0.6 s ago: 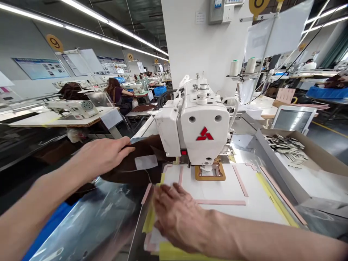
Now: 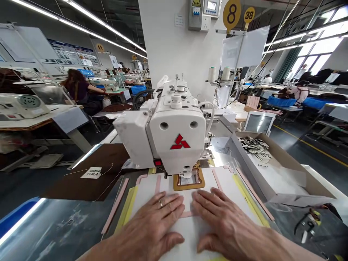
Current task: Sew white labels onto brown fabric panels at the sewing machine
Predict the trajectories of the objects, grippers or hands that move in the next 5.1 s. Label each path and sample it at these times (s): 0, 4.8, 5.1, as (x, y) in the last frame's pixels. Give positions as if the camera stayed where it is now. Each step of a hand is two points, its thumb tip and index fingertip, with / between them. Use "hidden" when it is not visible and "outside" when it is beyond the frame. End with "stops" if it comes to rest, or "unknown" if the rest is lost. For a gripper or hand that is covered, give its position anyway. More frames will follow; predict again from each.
brown fabric panel: hidden (205, 257) (190, 242)
left hand: (177, 234)/(185, 206) (202, 250)/(189, 250) (183, 216)/(172, 220)
right hand: (196, 249)/(192, 203) (249, 247)/(214, 252) (211, 219)/(220, 233)

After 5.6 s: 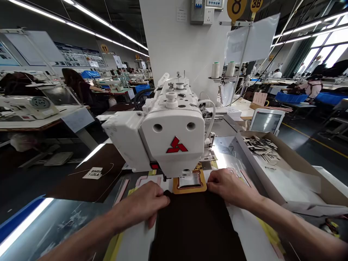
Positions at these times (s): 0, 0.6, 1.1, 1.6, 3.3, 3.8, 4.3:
brown fabric panel: (195, 228) (186, 216) (195, 203) (189, 189) stops
left hand: (171, 202)/(153, 211) (160, 196)/(163, 198) (167, 208)/(171, 185) (163, 206)/(169, 190) unknown
right hand: (211, 186)/(212, 192) (216, 200)/(209, 189) (211, 186)/(206, 173) (211, 188)/(204, 173) (221, 237)/(217, 203) (219, 235)/(218, 205) (220, 237)/(215, 209)

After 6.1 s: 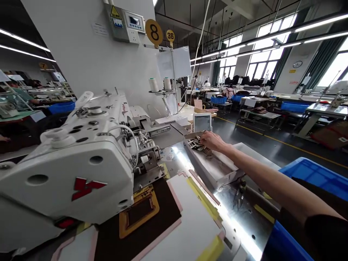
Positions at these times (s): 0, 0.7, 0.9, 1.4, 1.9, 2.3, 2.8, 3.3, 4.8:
white BIMBA Y LOLA label: hidden (181, 166) (147, 249) (141, 215) (139, 217) (137, 218) (136, 220) (140, 216) (138, 221)
right hand: (199, 145)/(199, 140) (184, 154)/(189, 163) (153, 226)/(161, 235) (145, 205)/(149, 208) (145, 207)/(149, 212) (142, 230)/(137, 226) (140, 239)/(132, 228) (145, 232)/(137, 226) (147, 237)/(138, 229)

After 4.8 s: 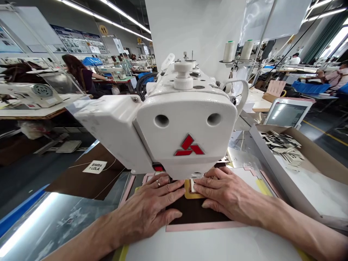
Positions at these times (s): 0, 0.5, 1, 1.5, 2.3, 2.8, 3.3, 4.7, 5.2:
brown fabric panel: (195, 197) (195, 197) (195, 197) (194, 191) (193, 191) (181, 205) (181, 204) (189, 202) (189, 200)
white BIMBA Y LOLA label: (195, 186) (195, 186) (196, 186) (193, 181) (192, 180) (183, 187) (182, 187) (187, 185) (186, 184)
left hand: (176, 212)/(187, 190) (176, 211)/(187, 190) (177, 211)/(187, 192) (176, 200)/(187, 182) (176, 196)/(185, 181) (151, 213)/(163, 194) (168, 208)/(172, 195) (177, 200)/(190, 190) (180, 202)/(192, 189)
right hand: (204, 207)/(195, 193) (203, 205)/(195, 193) (203, 205)/(195, 193) (203, 191)/(193, 184) (203, 188)/(193, 182) (205, 215)/(193, 196) (200, 219)/(189, 199) (198, 218)/(189, 200) (201, 211)/(191, 195)

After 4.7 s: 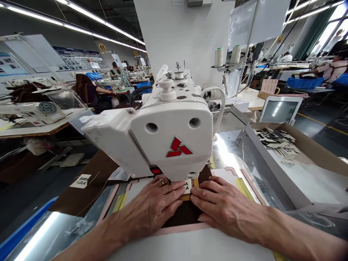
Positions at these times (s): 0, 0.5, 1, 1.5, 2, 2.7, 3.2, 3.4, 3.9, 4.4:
brown fabric panel: (185, 199) (186, 198) (186, 198) (185, 198) (184, 198) (184, 199) (187, 189) (186, 186) (187, 188) (198, 198)
white BIMBA Y LOLA label: (185, 186) (185, 186) (184, 187) (183, 186) (183, 187) (183, 188) (185, 181) (185, 180) (186, 180) (112, 178)
left hand: (178, 202)/(190, 191) (181, 204)/(192, 190) (180, 207)/(191, 191) (181, 206)/(192, 190) (180, 207)/(191, 191) (179, 207)/(193, 192) (181, 195)/(191, 181) (180, 193)/(187, 180) (181, 194)/(189, 181) (165, 219)/(177, 201)
right hand: (198, 217)/(189, 201) (200, 210)/(191, 196) (201, 216)/(190, 195) (213, 223)/(204, 200) (213, 223)/(204, 200) (214, 226)/(206, 202) (215, 219)/(205, 194) (215, 216)/(205, 192) (217, 217)/(207, 195) (245, 238)/(230, 208)

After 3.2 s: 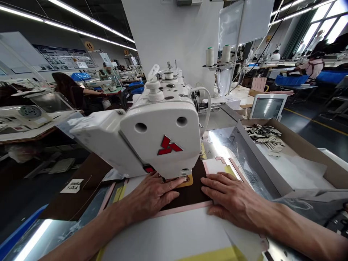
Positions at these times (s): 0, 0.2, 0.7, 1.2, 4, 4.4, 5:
brown fabric panel: (181, 186) (180, 183) (181, 185) (191, 194) hidden (100, 185) (100, 185)
white BIMBA Y LOLA label: (179, 179) (179, 178) (180, 178) (106, 179) stops
white BIMBA Y LOLA label: hidden hidden hidden hidden (277, 148) (276, 157) (276, 157)
left hand: (176, 193)/(185, 179) (175, 191)/(182, 178) (176, 192)/(184, 179) (160, 217)/(171, 198) unknown
right hand: (209, 212)/(199, 190) (208, 209)/(199, 188) (210, 211)/(201, 191) (236, 227)/(222, 202) (280, 147)/(282, 141) (239, 183)/(244, 191) (196, 231)/(190, 204)

